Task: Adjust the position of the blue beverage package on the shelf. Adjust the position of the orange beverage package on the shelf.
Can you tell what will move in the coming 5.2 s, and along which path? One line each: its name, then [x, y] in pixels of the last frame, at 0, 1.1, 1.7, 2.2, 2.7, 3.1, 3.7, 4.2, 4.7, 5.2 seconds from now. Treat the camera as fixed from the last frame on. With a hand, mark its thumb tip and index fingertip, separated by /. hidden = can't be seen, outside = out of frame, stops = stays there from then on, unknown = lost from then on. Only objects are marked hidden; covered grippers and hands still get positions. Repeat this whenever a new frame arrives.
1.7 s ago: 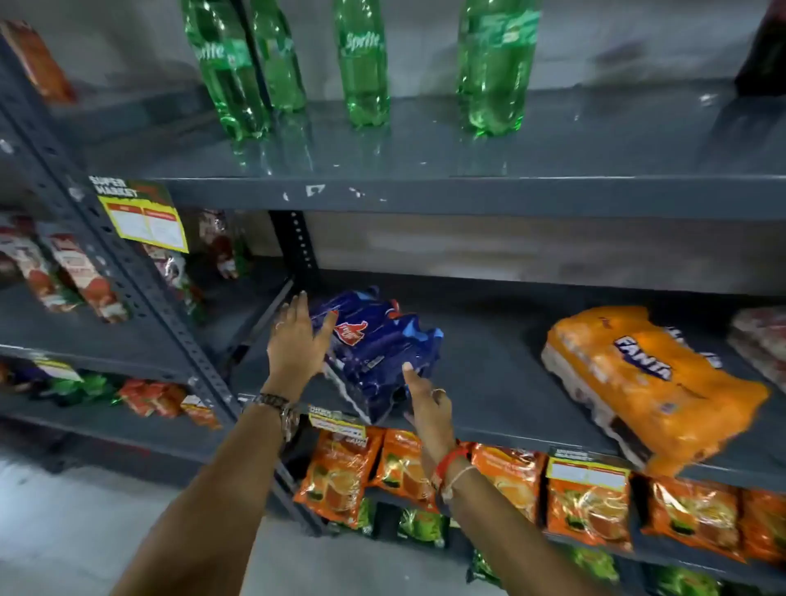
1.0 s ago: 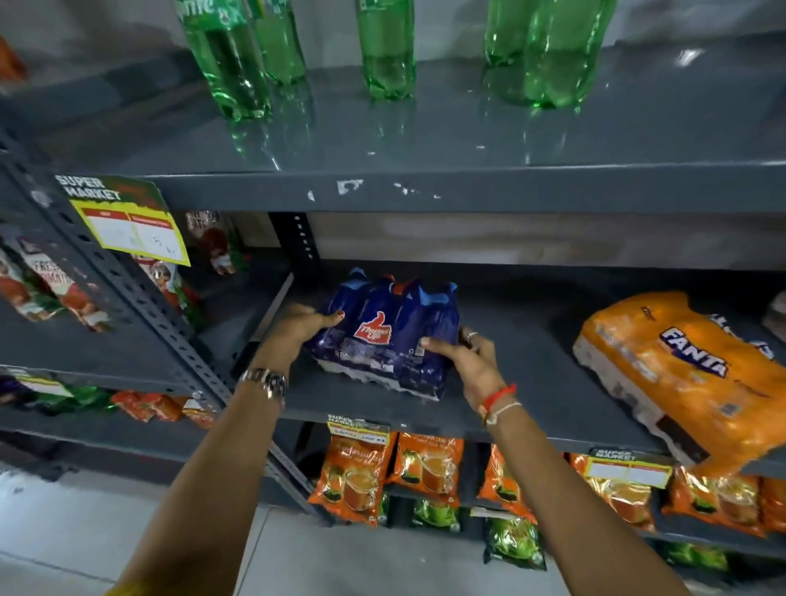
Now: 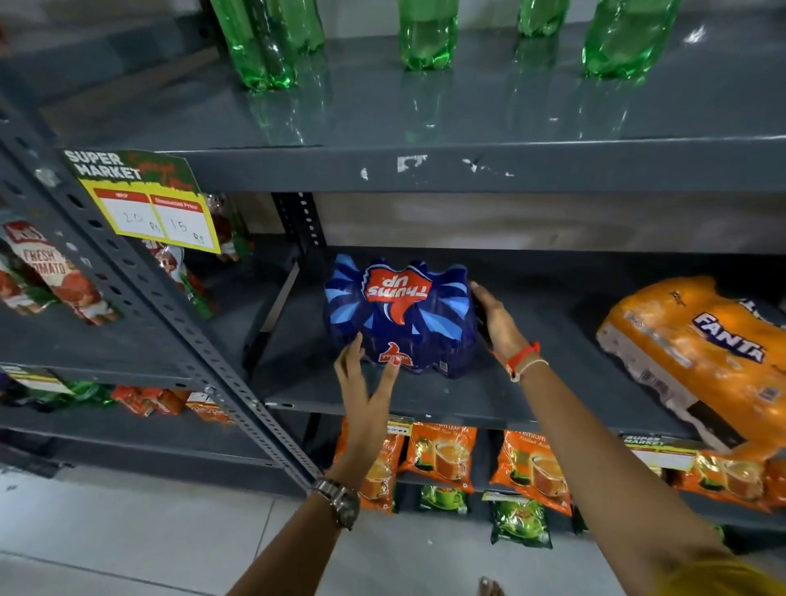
blue Thums Up bottle pack: [399, 313] [376, 304] [370, 311] stops
orange Fanta bottle pack: [706, 359] [706, 359] [706, 359] [702, 349] [667, 347] [643, 313] [642, 326] [645, 329] [611, 319] [596, 310]
left hand: [396, 360]/[362, 331] [333, 331]/[308, 323] [314, 317]/[285, 306] [566, 314]/[533, 259] [677, 306]/[651, 320] [649, 337]/[618, 321] [752, 423]/[677, 373] [681, 327]/[642, 296] [616, 334]/[559, 307] [575, 304]/[546, 285]
right hand: [470, 285]/[448, 292] [445, 261]/[453, 263] [455, 306]/[467, 294] [707, 354]/[772, 326] [760, 409]/[779, 425] [763, 373]/outside outside/[748, 292] [767, 387]/[774, 355] [720, 355]/[712, 339] [748, 309]/[711, 306]

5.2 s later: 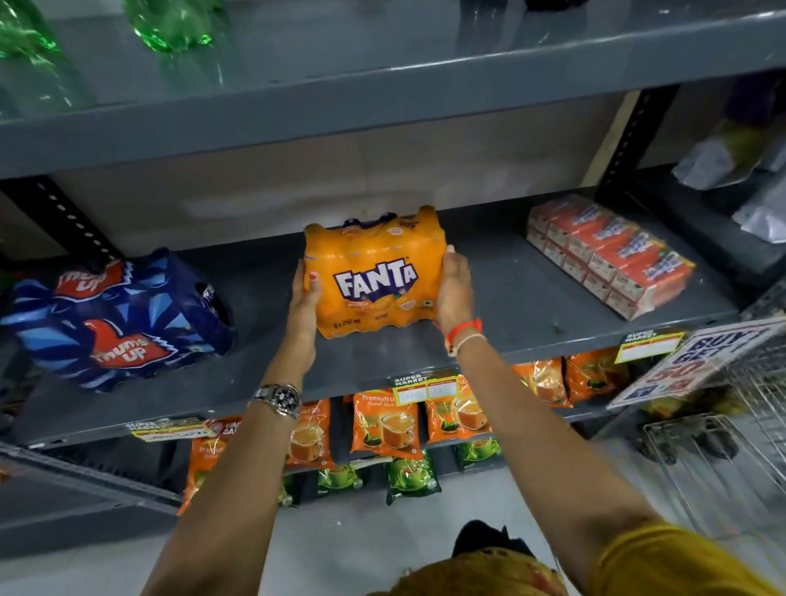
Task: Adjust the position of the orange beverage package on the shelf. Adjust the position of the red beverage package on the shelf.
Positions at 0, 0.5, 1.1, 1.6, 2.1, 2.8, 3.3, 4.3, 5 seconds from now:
red Maaza carton pack: [608, 254] [608, 254] [602, 251] [578, 256] [583, 256] [599, 260] [601, 257] [607, 262] [636, 283]
left hand: [315, 272]/[303, 259] [299, 264]/[294, 261] [530, 219]/[491, 199] [550, 233]/[524, 244] [560, 277]/[543, 257] [639, 271]/[568, 264] [574, 239]/[563, 240] [573, 262]/[540, 250] [588, 286]/[561, 272]
right hand: [451, 248]/[440, 250] [504, 248]/[511, 240] [643, 266]/[666, 287] [655, 256]/[651, 249] [664, 267]/[676, 219] [693, 228]/[682, 241] [599, 318]/[596, 288] [680, 225]/[676, 221] [721, 250]/[715, 248]

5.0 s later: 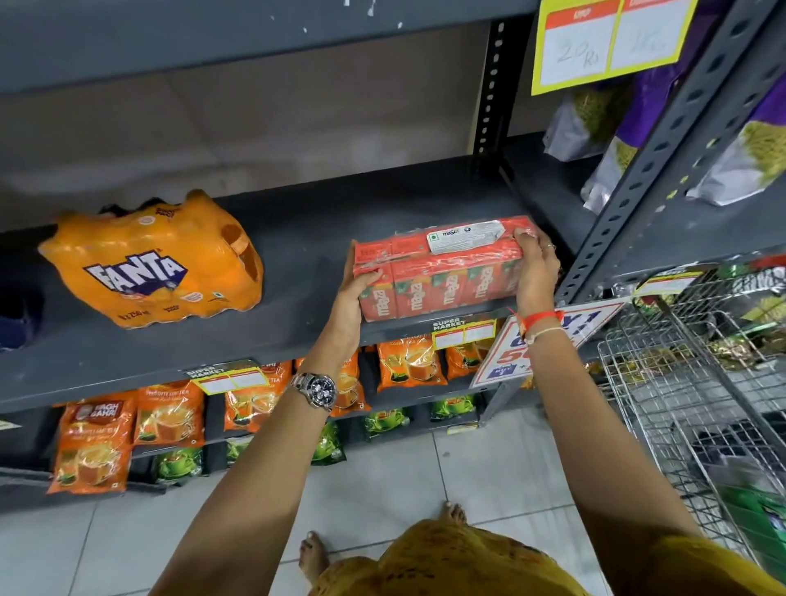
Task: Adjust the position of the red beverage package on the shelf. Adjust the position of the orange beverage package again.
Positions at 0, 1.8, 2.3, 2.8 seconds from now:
orange Fanta bottle pack: [154, 261] hidden [162, 299] [162, 299]

